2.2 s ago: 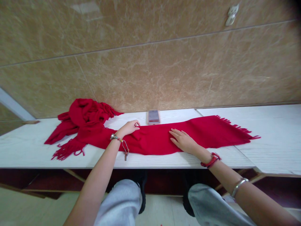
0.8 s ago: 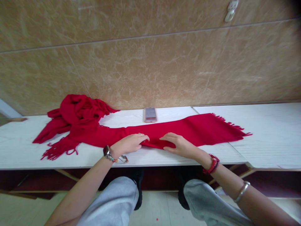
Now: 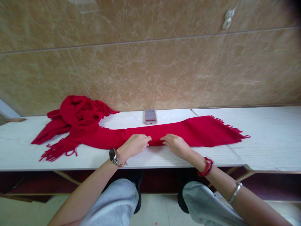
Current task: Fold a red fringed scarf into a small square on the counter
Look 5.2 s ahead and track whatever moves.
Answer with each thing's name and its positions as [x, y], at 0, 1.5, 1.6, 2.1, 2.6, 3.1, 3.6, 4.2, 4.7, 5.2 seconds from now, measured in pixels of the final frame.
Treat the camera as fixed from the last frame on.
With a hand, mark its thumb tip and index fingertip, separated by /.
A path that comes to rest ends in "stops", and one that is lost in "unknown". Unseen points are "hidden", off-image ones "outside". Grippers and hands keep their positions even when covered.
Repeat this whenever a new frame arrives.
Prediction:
red fringed scarf: [154, 135] [153, 136] [153, 136] [153, 137] [148, 137] [143, 137] [141, 138] [142, 139] [139, 141] [142, 138]
left hand: [148, 144]/[149, 143] [143, 145]/[145, 147] [142, 144]/[144, 147] [144, 152]/[149, 153] [141, 157]/[151, 155] [141, 158]/[150, 156] stops
right hand: [164, 142]/[160, 141] [158, 145]/[159, 147] [158, 145]/[159, 147] [159, 150]/[158, 152] [157, 148]/[151, 149] [153, 144]/[148, 146] [152, 142]/[145, 143] [153, 135]/[147, 135] [149, 135]/[142, 137] [153, 130]/[145, 128]

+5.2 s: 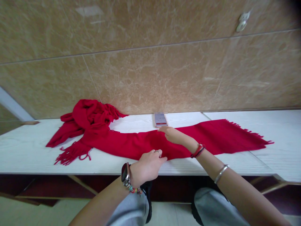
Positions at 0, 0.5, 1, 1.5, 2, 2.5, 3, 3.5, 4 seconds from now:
red fringed scarf: [155, 142] [158, 142] [158, 142] [161, 141] [160, 142] [163, 138] [172, 142] [159, 144] [168, 143]
left hand: [157, 165]/[166, 161] [156, 165]/[166, 162] [156, 165]/[165, 159] [156, 168]/[165, 159] [155, 165]/[165, 159] [162, 147]/[163, 147] [171, 142]/[167, 135] [124, 138]/[118, 133] [166, 146]/[164, 137]
right hand: [166, 134]/[156, 132] [168, 137]/[165, 131] [168, 140]/[165, 134] [180, 134]/[182, 128] [166, 142]/[161, 134] [180, 135]/[179, 128] stops

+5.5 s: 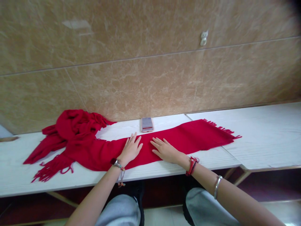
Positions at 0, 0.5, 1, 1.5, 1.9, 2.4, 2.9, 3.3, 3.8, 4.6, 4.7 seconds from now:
red fringed scarf: [147, 148] [152, 147] [150, 144] [148, 144] [148, 145] [149, 141] [174, 128] [184, 136] [184, 140] [167, 136] [166, 136]
left hand: [141, 144]/[140, 138] [145, 147]/[145, 139] [146, 140]/[147, 135] [145, 134]/[145, 135] [147, 134]/[148, 135] [149, 128]/[148, 130] [179, 104]/[180, 106] [198, 113]/[200, 114] [200, 114]/[201, 114] [186, 142]/[190, 139] [184, 139]/[190, 138]
right hand: [153, 151]/[150, 142] [171, 143]/[168, 136] [159, 160]/[153, 156] [156, 157]/[153, 156] [155, 153]/[155, 153] [158, 154]/[157, 155] [210, 125]/[204, 127] [233, 130]/[224, 129] [235, 132]/[226, 128] [223, 134]/[213, 132] [224, 133]/[215, 130]

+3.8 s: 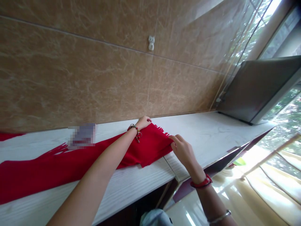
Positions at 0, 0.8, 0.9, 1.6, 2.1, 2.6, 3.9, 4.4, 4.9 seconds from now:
red fringed scarf: [132, 154] [104, 156] [103, 157] [99, 159] [98, 153] [110, 155] [96, 158] [96, 160] [97, 161]
left hand: [150, 123]/[151, 122] [127, 162]/[134, 156] [125, 157]/[134, 154] [118, 159]/[127, 150] [127, 156]/[130, 148] [125, 130]/[126, 126] [127, 158]/[131, 153] [131, 158]/[133, 156] [132, 166]/[137, 165]
right hand: [174, 142]/[168, 138] [165, 146]/[158, 143] [166, 145]/[160, 141] [171, 148]/[162, 143] [168, 150]/[159, 145] [148, 156]/[141, 155] [158, 152]/[149, 147] [156, 149]/[152, 151] [161, 151]/[156, 154]

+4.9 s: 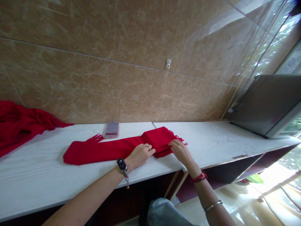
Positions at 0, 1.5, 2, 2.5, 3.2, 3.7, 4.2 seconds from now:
left hand: [150, 153]/[154, 153] [153, 155]/[155, 157] [153, 156]/[158, 155] [154, 156]/[159, 155] [159, 166]/[161, 157] stops
right hand: [172, 146]/[168, 148] [167, 150]/[162, 150] [177, 149]/[172, 147] [178, 148]/[173, 147] [165, 149]/[161, 145] [167, 147]/[159, 145] [162, 141]/[152, 139]

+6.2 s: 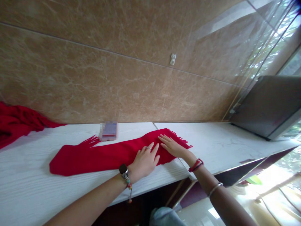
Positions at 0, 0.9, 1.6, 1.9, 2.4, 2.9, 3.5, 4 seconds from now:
right hand: [162, 144]/[158, 137] [165, 149]/[162, 140] [178, 153]/[171, 149] [177, 154]/[171, 150] [179, 151]/[169, 149] [181, 149]/[175, 149] [183, 148]/[177, 148] [185, 152]/[177, 151]

